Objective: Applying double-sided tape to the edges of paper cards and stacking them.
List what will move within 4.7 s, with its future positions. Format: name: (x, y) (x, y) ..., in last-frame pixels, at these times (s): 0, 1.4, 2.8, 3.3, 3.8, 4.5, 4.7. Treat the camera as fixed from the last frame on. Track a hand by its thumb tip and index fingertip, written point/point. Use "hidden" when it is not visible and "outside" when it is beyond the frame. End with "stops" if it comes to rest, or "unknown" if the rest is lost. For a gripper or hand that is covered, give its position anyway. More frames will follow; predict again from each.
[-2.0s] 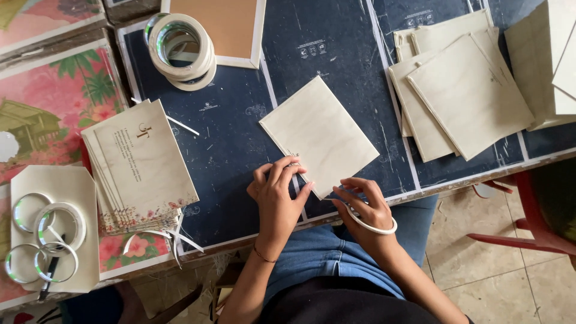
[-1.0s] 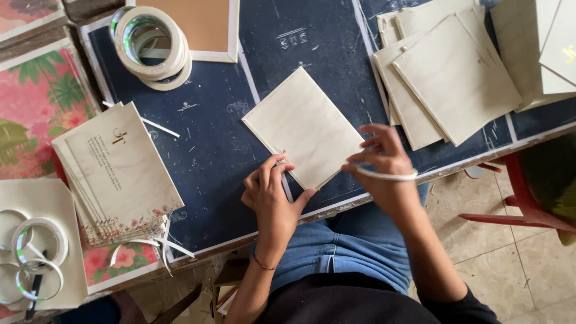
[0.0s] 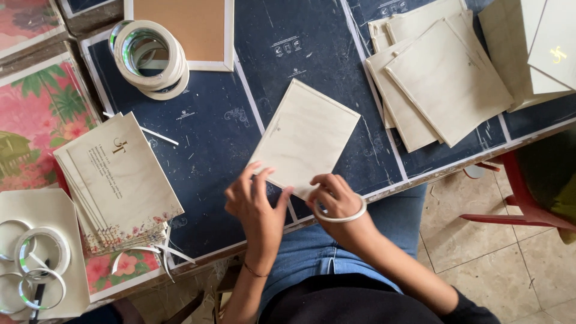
thin white tape roll: (340, 208) (355, 160) (371, 174) (395, 216) (404, 226) (498, 162) (494, 167)
cream marbled paper card: (304, 138) (294, 127) (269, 140) (270, 140) (322, 199) (452, 87) (445, 85)
cream marbled paper card: (125, 174) (125, 174) (125, 174) (125, 174) (125, 174) (103, 184) (217, 156)
left hand: (291, 189)/(273, 173) (296, 193)/(273, 178) (322, 165)/(312, 146) (326, 164)/(305, 129) (338, 255)/(331, 194) (101, 205)/(113, 236) (192, 193)/(194, 213)
right hand: (309, 199)/(314, 203) (315, 156)/(321, 151) (341, 163)/(342, 160) (356, 198)/(356, 191) (362, 215)/(372, 199) (456, 131)/(474, 119) (457, 129)/(478, 120)

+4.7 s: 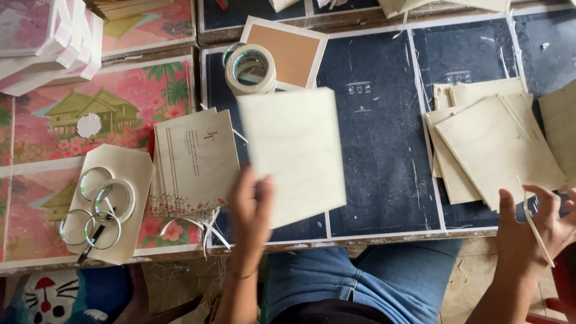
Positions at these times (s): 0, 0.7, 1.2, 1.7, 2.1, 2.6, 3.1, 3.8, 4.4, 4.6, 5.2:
thin white tape roll: (539, 237) (387, 235) (377, 232) (443, 221) (431, 226) (375, 238) (392, 241) (408, 222) (469, 198) (464, 204) (383, 236)
cream marbled paper card: (292, 155) (355, 171) (355, 169) (355, 171) (362, 166) (374, 172) (373, 172) (373, 171) (373, 172) (373, 167) (364, 168)
left hand: (268, 178)/(264, 195) (333, 216)/(329, 209) (337, 224)/(331, 210) (339, 223)/(331, 211) (336, 211)/(328, 199) (347, 207)/(342, 201) (345, 220)/(341, 200) (347, 223)/(339, 200) (346, 222)/(341, 201) (339, 212)/(332, 189) (347, 205)/(343, 197)
right hand: (504, 193)/(527, 189) (351, 228)/(355, 224) (342, 221)/(348, 220) (404, 206)/(411, 205) (400, 209)/(408, 210) (347, 216)/(350, 216) (359, 221)/(360, 215) (372, 209)/(379, 206) (431, 186)/(440, 187) (430, 192)/(436, 191) (349, 221)/(355, 201)

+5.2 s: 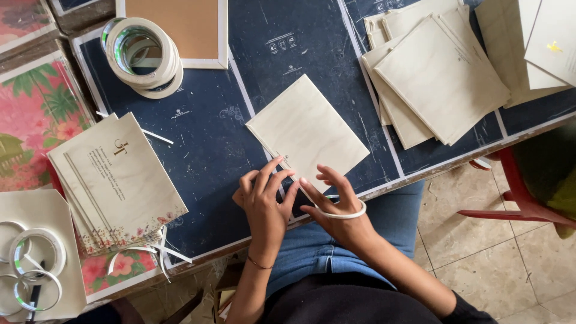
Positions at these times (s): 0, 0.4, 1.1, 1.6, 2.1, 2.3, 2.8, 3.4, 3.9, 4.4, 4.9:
thin white tape roll: (340, 209) (360, 199) (351, 189) (408, 144) (402, 144) (379, 151) (313, 193) (326, 181) (325, 175) (389, 105) (381, 108)
cream marbled paper card: (307, 138) (307, 135) (306, 135) (307, 136) (307, 136) (308, 134) (290, 136) stops
left hand: (299, 182)/(292, 175) (309, 196)/(290, 174) (315, 199)/(290, 173) (313, 199)/(291, 173) (313, 200)/(292, 174) (292, 194)/(273, 171) (282, 190)/(273, 180) (286, 198)/(270, 178) (291, 197)/(271, 177) (292, 195)/(273, 176) (287, 196)/(268, 178)
right hand: (304, 201)/(302, 180) (325, 199)/(327, 194) (319, 189)/(325, 189) (366, 149)/(373, 148) (365, 152)/(371, 150) (353, 173)/(359, 170) (286, 201)/(284, 196) (298, 190)/(301, 186) (293, 181)/(297, 178) (349, 118)/(355, 114) (349, 121)/(351, 116)

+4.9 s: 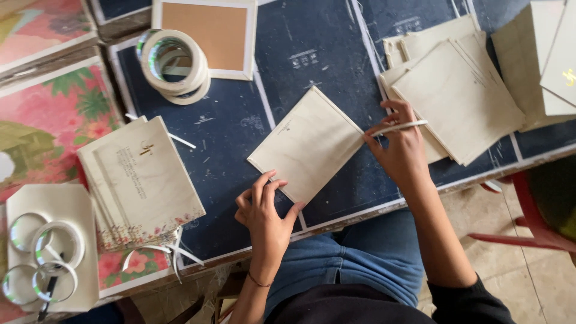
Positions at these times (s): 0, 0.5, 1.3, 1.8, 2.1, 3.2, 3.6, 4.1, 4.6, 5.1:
thin white tape roll: (399, 127) (367, 173) (389, 231) (423, 241) (516, 201) (366, 217) (352, 213) (423, 189) (402, 198) (349, 224)
cream marbled paper card: (306, 147) (276, 164) (277, 164) (340, 211) (465, 113) (468, 102) stops
cream marbled paper card: (151, 174) (151, 174) (151, 174) (151, 174) (151, 174) (320, 148) (319, 148) (318, 149) (323, 143) (326, 152)
left hand: (303, 206)/(285, 187) (317, 186)/(308, 166) (330, 179)/(312, 153) (362, 262)/(359, 209) (216, 167)/(156, 165) (305, 200)/(302, 191) (310, 208)/(304, 191) (313, 208)/(303, 192) (301, 194)/(291, 180) (307, 198)/(300, 188)
right hand: (366, 137)/(369, 133) (335, 180)/(338, 178) (355, 209)/(357, 209) (383, 226)/(399, 211) (487, 168)/(521, 166) (326, 211)/(330, 207) (314, 206)/(319, 204) (380, 179)/(386, 177) (369, 186)/(375, 186) (309, 217)/(311, 197)

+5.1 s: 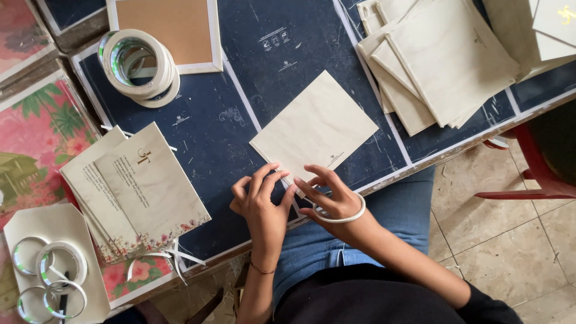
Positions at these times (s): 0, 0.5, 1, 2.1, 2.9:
thin white tape roll: (339, 207) (346, 186) (370, 168) (347, 197) (353, 185)
cream marbled paper card: (314, 134) (314, 133) (314, 133) (300, 129) (300, 131)
left hand: (296, 186)/(287, 177) (300, 196)/(287, 177) (305, 194)/(287, 177) (305, 176)/(297, 169) (320, 192)/(295, 173)
right hand: (299, 206)/(297, 186) (309, 184)/(317, 183) (330, 166)/(336, 162) (316, 187)/(317, 184) (318, 184)/(325, 182)

